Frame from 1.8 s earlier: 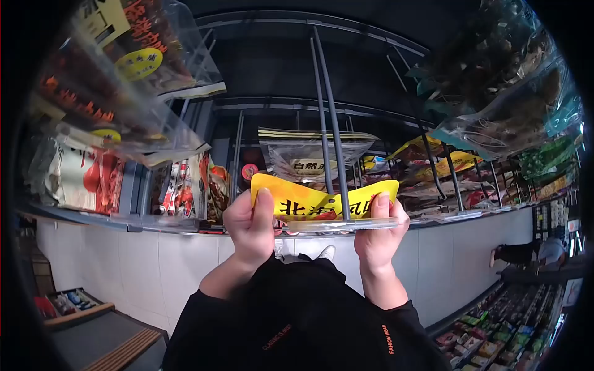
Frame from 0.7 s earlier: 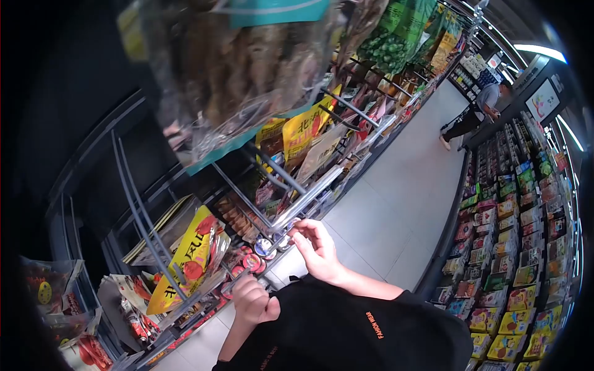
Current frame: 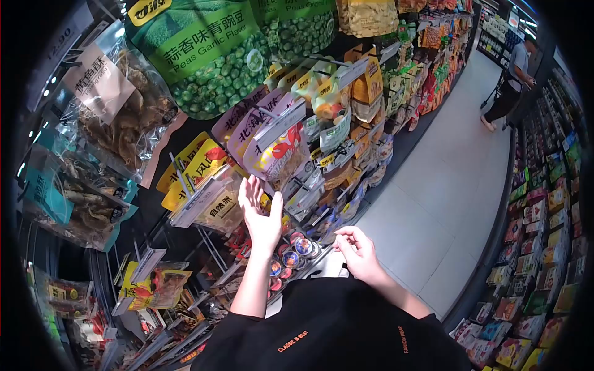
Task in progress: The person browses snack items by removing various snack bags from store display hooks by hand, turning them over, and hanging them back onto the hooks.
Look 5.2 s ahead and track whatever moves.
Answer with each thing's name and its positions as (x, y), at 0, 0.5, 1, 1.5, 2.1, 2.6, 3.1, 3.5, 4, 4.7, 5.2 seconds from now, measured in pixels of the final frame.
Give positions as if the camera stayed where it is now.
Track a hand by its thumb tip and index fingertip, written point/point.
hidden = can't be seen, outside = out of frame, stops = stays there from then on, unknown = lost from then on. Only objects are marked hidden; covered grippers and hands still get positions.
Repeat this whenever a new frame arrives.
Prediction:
pink crab snack bag: (281, 153) (289, 152) (312, 160) (318, 154) (341, 143) (361, 101) (359, 103) (352, 101) (337, 97) stops
light green snack pouch: (329, 100) (329, 100) (329, 100) (339, 102) (372, 104) (413, 117) (418, 124) (414, 134) (386, 143) (279, 140) (270, 144)
left hand: (278, 195)/(247, 179) (248, 158)/(244, 149) (266, 164)/(273, 166) (275, 168)/(279, 171) (305, 141)/(311, 145) (333, 95)/(330, 95) (326, 92)/(323, 93) (325, 90)/(323, 92) (318, 147)/(314, 146) (251, 159)/(258, 160) (243, 161)/(251, 165)
right hand: (339, 240)/(338, 235) (379, 191)/(376, 188) (357, 70)/(356, 59) (354, 72)/(350, 82) (383, 78)/(377, 87) (426, 95)/(421, 103) (428, 102)/(424, 110) (424, 109)/(420, 119) (399, 109)/(392, 121) (310, 105)/(299, 115) (294, 107)/(288, 120)

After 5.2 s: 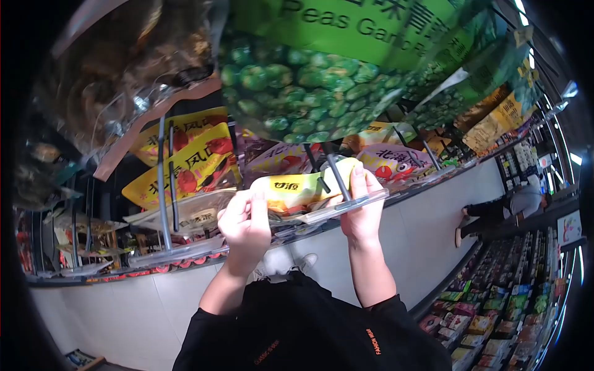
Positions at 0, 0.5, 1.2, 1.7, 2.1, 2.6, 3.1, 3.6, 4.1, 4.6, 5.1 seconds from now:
light green snack pouch: (304, 192) (317, 183) (317, 183) (317, 183) (317, 183) (317, 183) hidden hidden hidden hidden hidden
green peanut bag with cartoon man: hidden hidden (462, 149) (462, 149) (462, 149) (461, 147) (456, 154) (459, 163) (475, 175) (475, 175) (470, 181)
left hand: (259, 191)/(265, 200) (284, 256)/(274, 257) (396, 242)/(389, 251) (444, 215)/(440, 219) (458, 179)/(454, 174) (465, 153)/(460, 144) (458, 163)/(453, 150) (465, 171)/(459, 165) (478, 180)/(475, 176) (478, 179)/(475, 176) (470, 186)/(467, 183)
right hand: (360, 169)/(340, 173) (350, 227)/(356, 206) (423, 257)/(420, 251) (453, 262)/(450, 259) (461, 251)/(457, 249) (471, 201)/(468, 200) (475, 175)/(473, 172) (489, 159)/(491, 156) (489, 165)/(491, 161) (481, 176)/(479, 171) (476, 178)/(475, 171)

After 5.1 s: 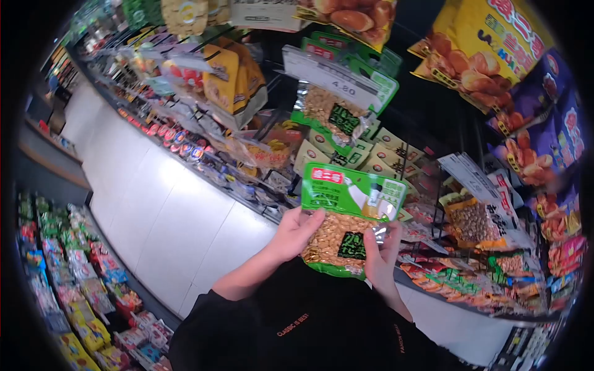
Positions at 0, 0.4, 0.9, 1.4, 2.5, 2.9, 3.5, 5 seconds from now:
green peanut bag with cartoon man: (347, 221) (330, 214) (371, 228) (447, 275) (450, 287) (439, 282) (423, 274) (478, 233)
white and orange peanut bag: (478, 221) (478, 221) (478, 221) (478, 221) (478, 221) (478, 221) (477, 225) (466, 299)
left hand: (321, 214)/(328, 212) (314, 221)/(317, 206) (353, 228)/(355, 212) (435, 276)/(436, 264) (441, 276)/(437, 273) (427, 285)/(426, 277) (405, 269)/(407, 267) (473, 233)/(466, 231)
right hand: (368, 230)/(381, 217) (350, 232)/(360, 223) (417, 266)/(416, 254) (456, 291)/(453, 288) (466, 292)/(464, 288) (484, 275)/(490, 262) (491, 235)/(490, 228) (484, 304)/(475, 302)

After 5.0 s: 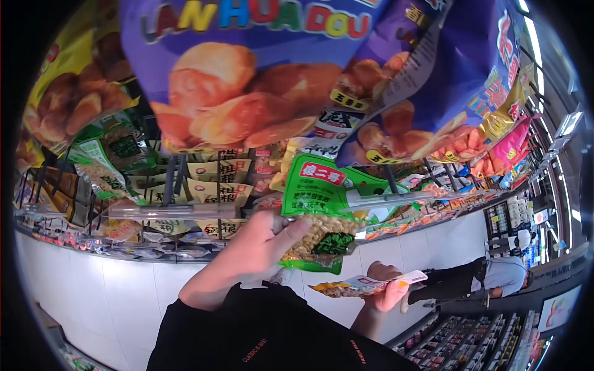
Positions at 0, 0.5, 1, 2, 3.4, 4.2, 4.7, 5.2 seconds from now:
green peanut bag with cartoon man: (323, 215) (324, 218) (328, 221) (339, 224) (333, 190) stops
white and orange peanut bag: (367, 286) (364, 280) (378, 272) (383, 265) (233, 281) (61, 226) (62, 222) (63, 216)
left hand: (305, 226)/(304, 220) (306, 230)/(307, 232) (304, 231)/(303, 251) (303, 244)/(277, 221) (189, 281)/(200, 263) (47, 201)/(56, 191) (51, 198)/(59, 189) (52, 197)/(60, 193)
right hand: (396, 282)/(383, 281) (391, 272)/(377, 276) (395, 265)/(380, 269) (395, 256)/(383, 262) (260, 272)/(250, 262) (79, 187)/(77, 175) (85, 194)/(84, 180) (84, 187)/(84, 180)

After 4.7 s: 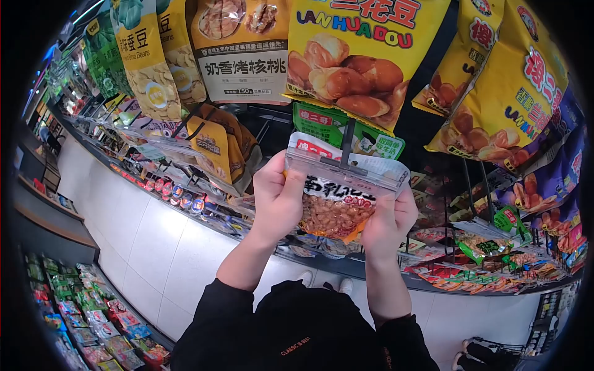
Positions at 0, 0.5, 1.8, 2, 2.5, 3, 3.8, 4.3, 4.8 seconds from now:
white and orange peanut bag: (339, 197) (344, 191) (361, 191) hidden hidden hidden hidden hidden hidden
white and green peanut bag: hidden hidden hidden hidden (525, 251) (525, 251) (523, 280) (522, 283) (522, 277)
left hand: (301, 160)/(314, 156) (288, 158)/(300, 159) (414, 281)/(405, 285) (434, 295)/(427, 300) (487, 307)/(484, 309) (521, 265)/(521, 244) (524, 282)/(529, 268) (522, 284)/(523, 274) (524, 279)/(520, 263)
right hand: (385, 184)/(377, 169) (379, 175)/(367, 167) (428, 284)/(435, 279) (451, 303)/(456, 299) (485, 333)/(485, 331) (490, 331)/(493, 325) (539, 262)/(543, 257) (542, 254)/(543, 248) (542, 263)/(541, 261)

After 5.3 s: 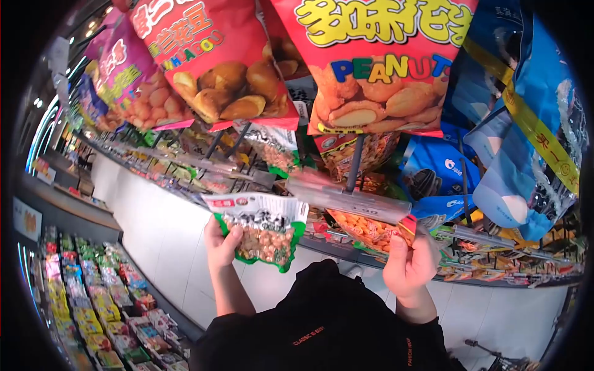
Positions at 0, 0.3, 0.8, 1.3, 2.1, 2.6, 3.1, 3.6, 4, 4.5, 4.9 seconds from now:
white and green peanut bag: (260, 230) (260, 222) (341, 234) (343, 240) (346, 230) (361, 198) (347, 172) stops
red spicy peanut bag: (362, 218) (357, 248) (368, 317) (366, 314) (349, 307) (347, 286) (295, 229) (251, 182) (263, 163) (278, 166) (275, 171)
left hand: (238, 231)/(232, 209) (242, 217)/(238, 197) (312, 219)/(305, 188) (310, 230)/(284, 177) (303, 217)/(290, 175) (280, 215)/(279, 164) (249, 208)/(261, 200) (209, 168)/(221, 158) (227, 147)/(240, 149) (241, 182)/(220, 163) (272, 251)/(270, 236)
right hand: (393, 237)/(400, 238) (387, 263)/(394, 263) (403, 305)/(406, 302) (400, 302)/(406, 299) (385, 297)/(394, 296) (385, 284)/(388, 286) (324, 236)/(325, 231) (271, 172)/(273, 163) (287, 152)/(284, 152) (290, 187)/(311, 173) (314, 231)/(316, 221)

